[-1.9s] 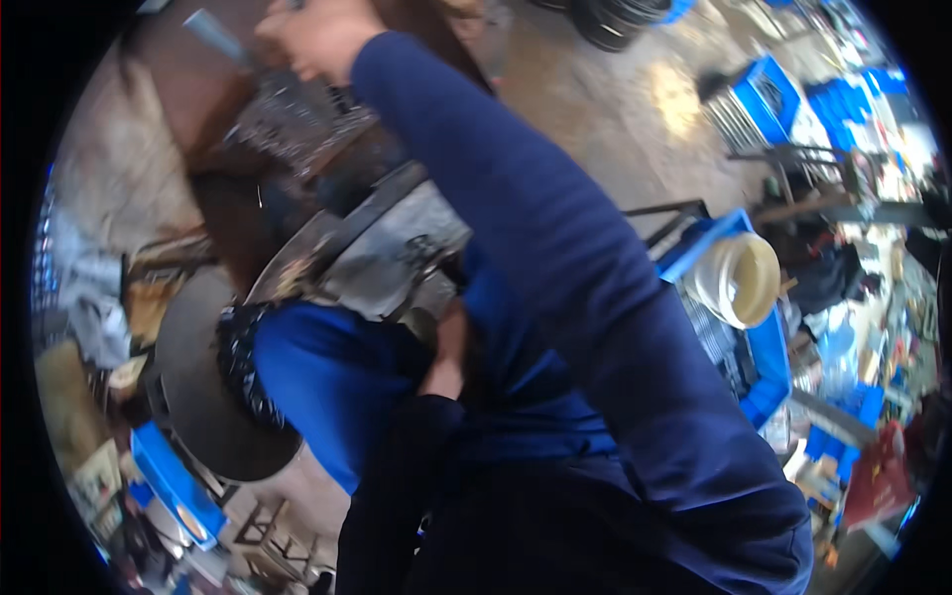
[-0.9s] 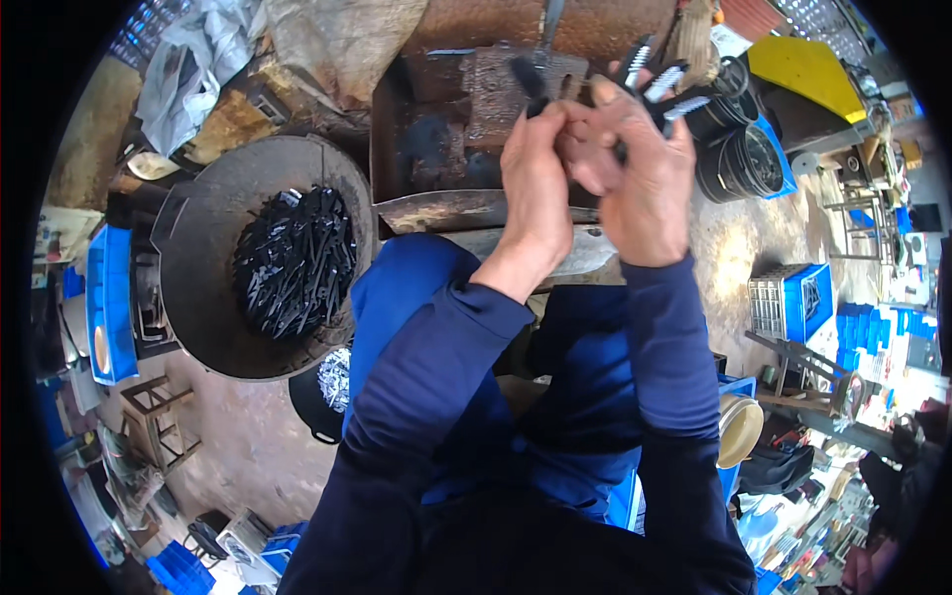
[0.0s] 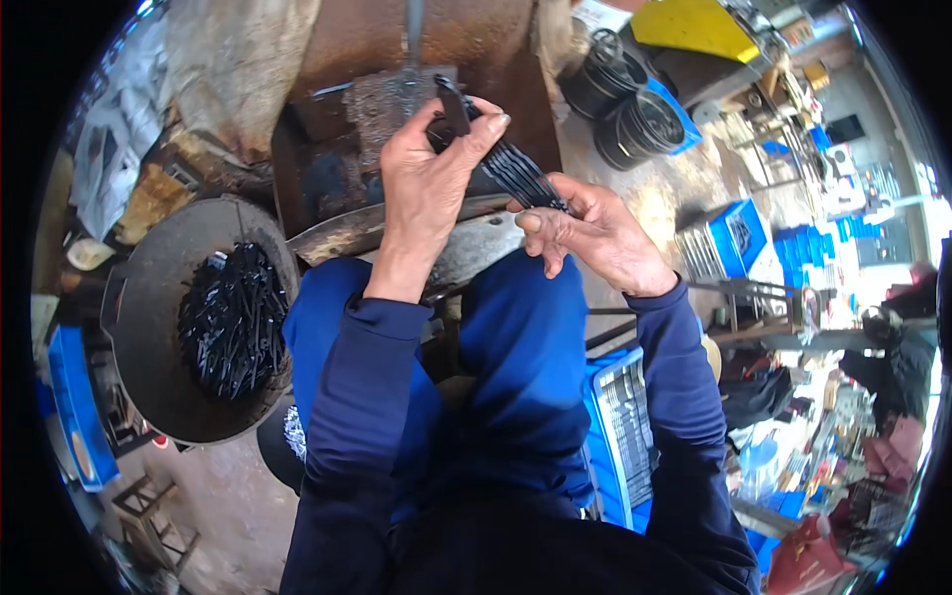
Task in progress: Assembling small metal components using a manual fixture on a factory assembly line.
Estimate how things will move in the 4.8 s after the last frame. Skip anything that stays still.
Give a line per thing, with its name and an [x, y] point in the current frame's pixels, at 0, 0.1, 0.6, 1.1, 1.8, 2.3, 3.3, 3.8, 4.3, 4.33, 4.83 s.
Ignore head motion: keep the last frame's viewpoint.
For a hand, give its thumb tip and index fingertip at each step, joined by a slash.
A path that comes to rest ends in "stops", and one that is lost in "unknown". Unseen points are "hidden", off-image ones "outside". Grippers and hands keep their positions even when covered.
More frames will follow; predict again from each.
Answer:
bundle of ground metal blades: [516, 171] [535, 180] [727, 331] [668, 361] [698, 383] [661, 448] [672, 422] hidden hidden hidden hidden
metal fixture plate with lever handle: [409, 77] [409, 77] [409, 77] [409, 77] [409, 77] [409, 77] [409, 77] [409, 77] [420, 53] [420, 56] [439, 61]
small bunch of black metal blanks: [451, 107] [467, 124] [600, 187] [619, 218] [617, 222] [613, 222] [612, 175] [396, 35] [384, 43] stops
left hand: [494, 127]/[489, 117] [519, 135]/[513, 124] [601, 211]/[600, 210] [611, 233]/[606, 239] [604, 233]/[600, 240] [600, 233]/[598, 240] [603, 195]/[605, 202] [394, 62]/[405, 75] [384, 65]/[397, 73] [384, 64]/[397, 73] [375, 67]/[390, 75]
right hand: [521, 221]/[510, 204] [553, 232]/[538, 221] [733, 358]/[735, 351] [668, 369]/[672, 368] [704, 405]/[702, 406] [664, 452]/[651, 455] [705, 419]/[698, 414] [581, 109]/[573, 96] [410, 32]/[421, 31] [412, 31]/[420, 32] [442, 33]/[446, 16]

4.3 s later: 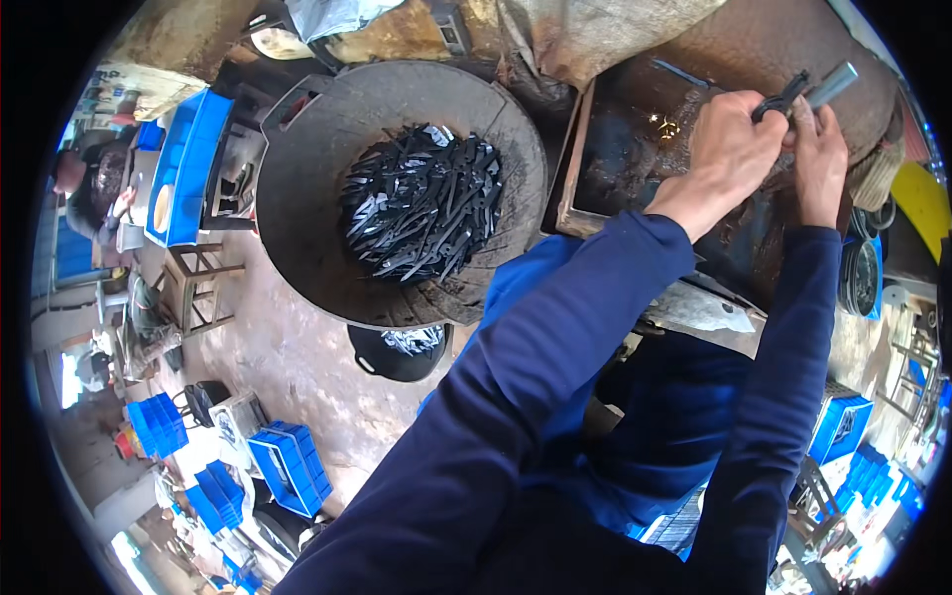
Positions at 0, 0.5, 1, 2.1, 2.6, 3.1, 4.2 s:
metal fixture plate with lever handle: [788, 126] [788, 135] [788, 136] hidden hidden hidden [706, 277]
small bunch of black metal blanks: [782, 97] [776, 92] [775, 100] hidden hidden hidden [712, 158]
left hand: [771, 118]/[770, 131] [757, 108]/[760, 123] [764, 117]/[765, 123] [771, 115]/[762, 121] [775, 128]/[763, 140] [785, 123]/[773, 133] [694, 166]/[679, 153]
right hand: [795, 97]/[792, 96] [802, 109]/[816, 99] [803, 114]/[800, 98] unknown

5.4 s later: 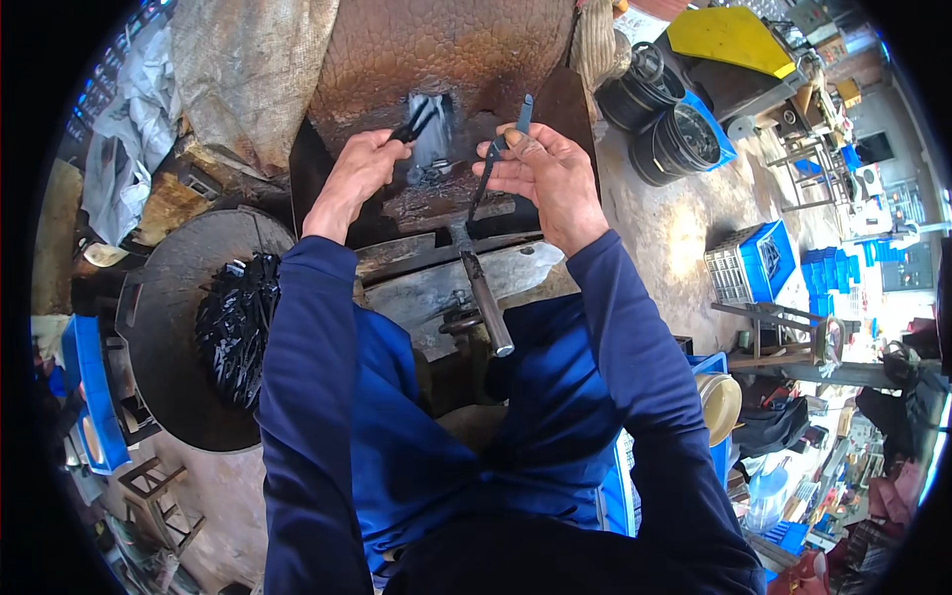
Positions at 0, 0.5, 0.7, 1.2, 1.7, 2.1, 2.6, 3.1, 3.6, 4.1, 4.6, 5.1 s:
metal fixture plate with lever handle: [464, 241] [464, 241] [464, 241] [464, 241] [464, 241] [469, 235] [467, 116] [460, 95] [463, 108] [465, 105] [465, 105] [451, 105]
small bunch of black metal blanks: [414, 123] [417, 157] [413, 157] [410, 159] [387, 139] [390, 119] [389, 78] [417, 82] [264, 185] [246, 298] [262, 272] [262, 274]
dark metal blade with shiny tip: [501, 146] [510, 154] [520, 159] [528, 170] [519, 214] [513, 146] [503, 66] [488, 37] [499, 33] [500, 34] [499, 32] [479, 31]
left hand: [406, 142]/[410, 152] [398, 175]/[404, 175] [393, 175]/[401, 176] [394, 176]/[400, 173] [371, 153]/[370, 157] [377, 137]/[372, 132] [379, 101]/[380, 104] [408, 111]/[404, 118] [264, 207]/[266, 212] [255, 302]/[239, 300] [275, 279]/[248, 279] [282, 281]/[257, 283]
right hand: [513, 132]/[501, 134] [527, 140]/[510, 135] [537, 144]/[518, 138] [531, 150]/[517, 144] [504, 225]/[491, 212] [495, 296]/[471, 270] [458, 72]/[463, 63] [450, 39]/[456, 34] [487, 32]/[458, 33] [488, 32]/[458, 33] [486, 31]/[458, 31] [474, 32]/[441, 41]

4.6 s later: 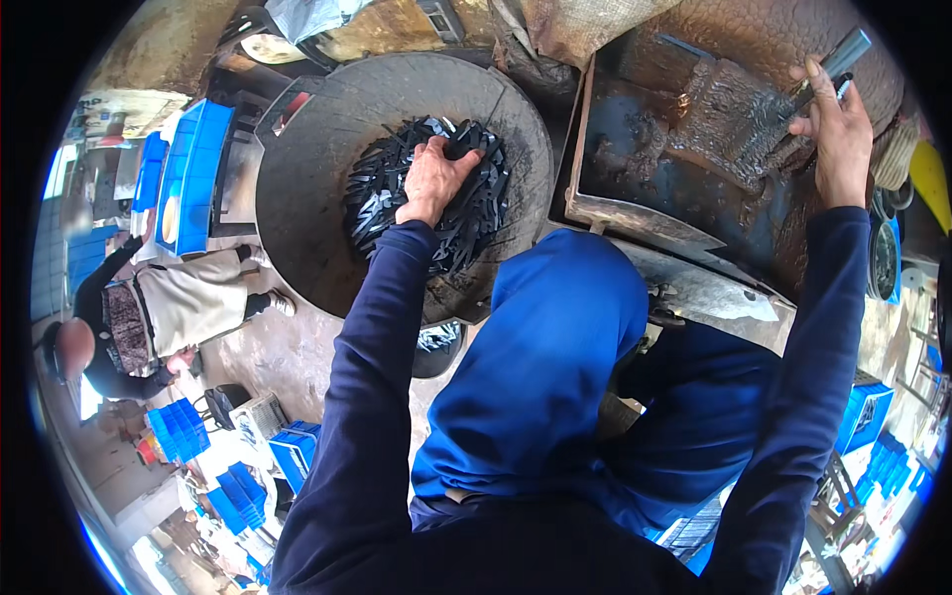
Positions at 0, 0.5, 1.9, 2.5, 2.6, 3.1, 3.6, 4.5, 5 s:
small bunch of black metal blanks: [461, 143] [460, 145] [447, 220] [438, 222] [436, 220] [420, 214] [417, 194] [807, 74] [736, 14]
left hand: [474, 158]/[439, 142] [481, 164]/[447, 150] [451, 235]/[445, 219] [440, 230]/[428, 214] [436, 228]/[425, 213] [430, 221]/[429, 216] [426, 198]/[428, 203] [797, 95]/[783, 120] [736, 37]/[733, 58]
right hand: [824, 75]/[808, 58] [820, 71]/[792, 56] [805, 60]/[805, 54] [806, 62]/[806, 56] [807, 63]/[806, 56] [808, 65]/[807, 57] [805, 57]/[805, 53] [810, 69]/[804, 70] [798, 57]/[796, 52]

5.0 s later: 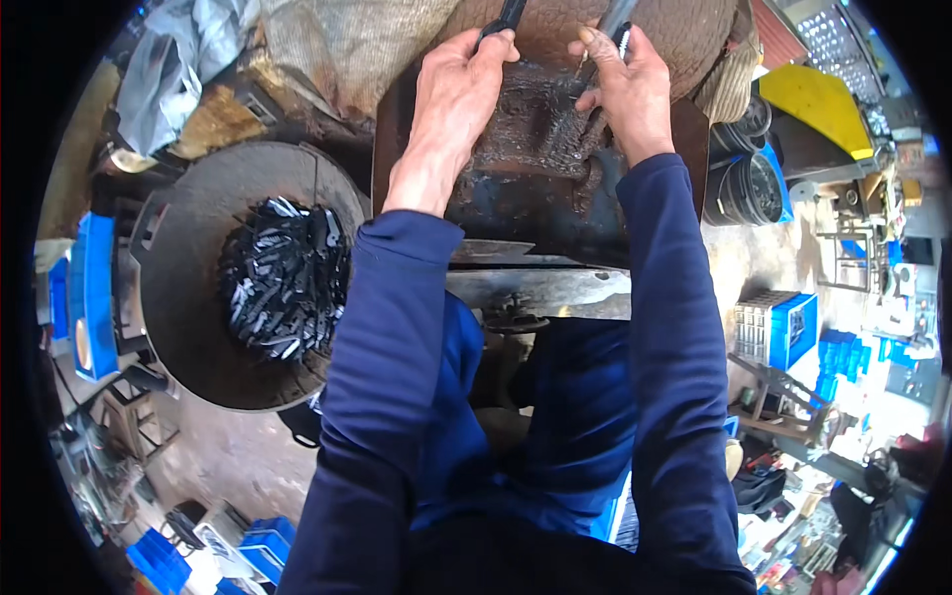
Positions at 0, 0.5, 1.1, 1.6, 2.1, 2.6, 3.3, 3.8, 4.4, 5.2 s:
metal fixture plate with lever handle: [573, 104] [570, 102] [569, 103] [567, 101] [584, 218] [555, 263] [555, 263] [555, 263] [555, 263] [562, 247]
small bunch of black metal blanks: [506, 18] [488, 19] [492, 17] [496, 15] [524, 40] [510, 140] [578, 109] [525, 147] [535, 136] [509, 75]
dark metal blade with shiny tip: [622, 45] [623, 48] [623, 46] [618, 45] [615, 254] [624, 210] [645, 178] [652, 193] [663, 230] [662, 129]
dark metal blade with shiny tip: hidden hidden hidden hidden hidden hidden [608, 149] [613, 176] [668, 201] hidden
right hand: [583, 33]/[586, 29] [588, 40]/[591, 35] [586, 34]/[589, 29] [583, 31]/[587, 27] [577, 267]/[572, 237] [591, 226]/[581, 210] [629, 151]/[614, 137] [642, 164]/[620, 160] [689, 177]/[664, 179] [588, 298]/[575, 270]

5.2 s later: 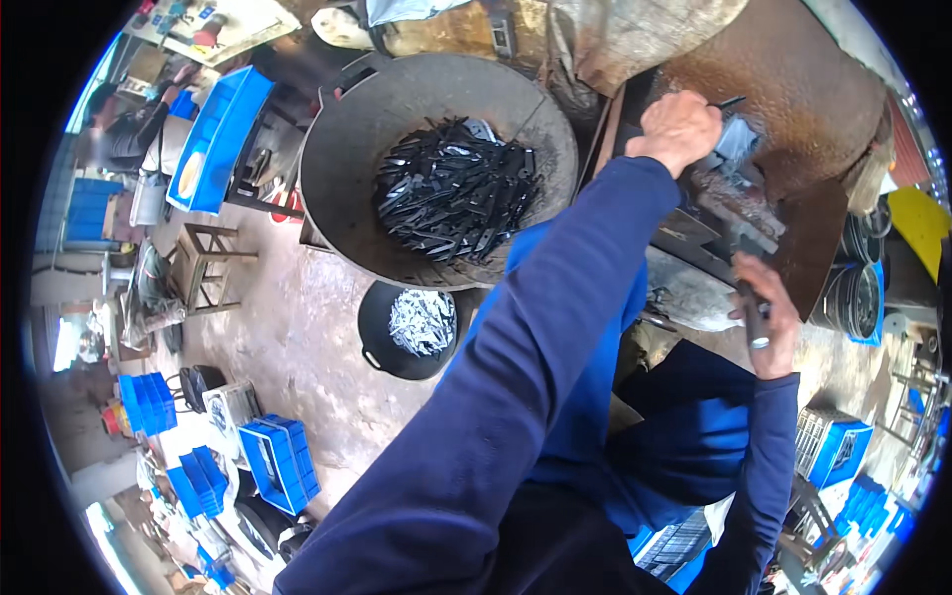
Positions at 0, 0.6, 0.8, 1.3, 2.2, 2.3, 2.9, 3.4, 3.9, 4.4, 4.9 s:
metal fixture plate with lever handle: [736, 245] [765, 158] stops
small bunch of black metal blanks: [727, 103] [739, 69] [751, 78] [619, 58] [430, 144] [419, 142] [439, 138] [433, 145] [405, 125] [455, 185] [413, 175]
dark metal blade with shiny tip: [823, 185] [826, 133] stops
left hand: [711, 110]/[703, 115] [724, 83]/[718, 87] [732, 94]/[726, 96] [612, 76]/[601, 87] [434, 156]/[423, 131] [424, 156]/[417, 134] [440, 151]/[432, 139] [436, 158]/[426, 145] [407, 139]/[408, 137] [447, 200]/[452, 185] [412, 186]/[403, 166]
right hand: [741, 297]/[741, 267] [801, 115]/[798, 107] [799, 107]/[799, 102] [802, 111]/[803, 107] [808, 115]/[809, 110] [802, 108]/[803, 104] [808, 115]/[809, 108] [805, 113]/[805, 105] [817, 125]/[802, 108] stops

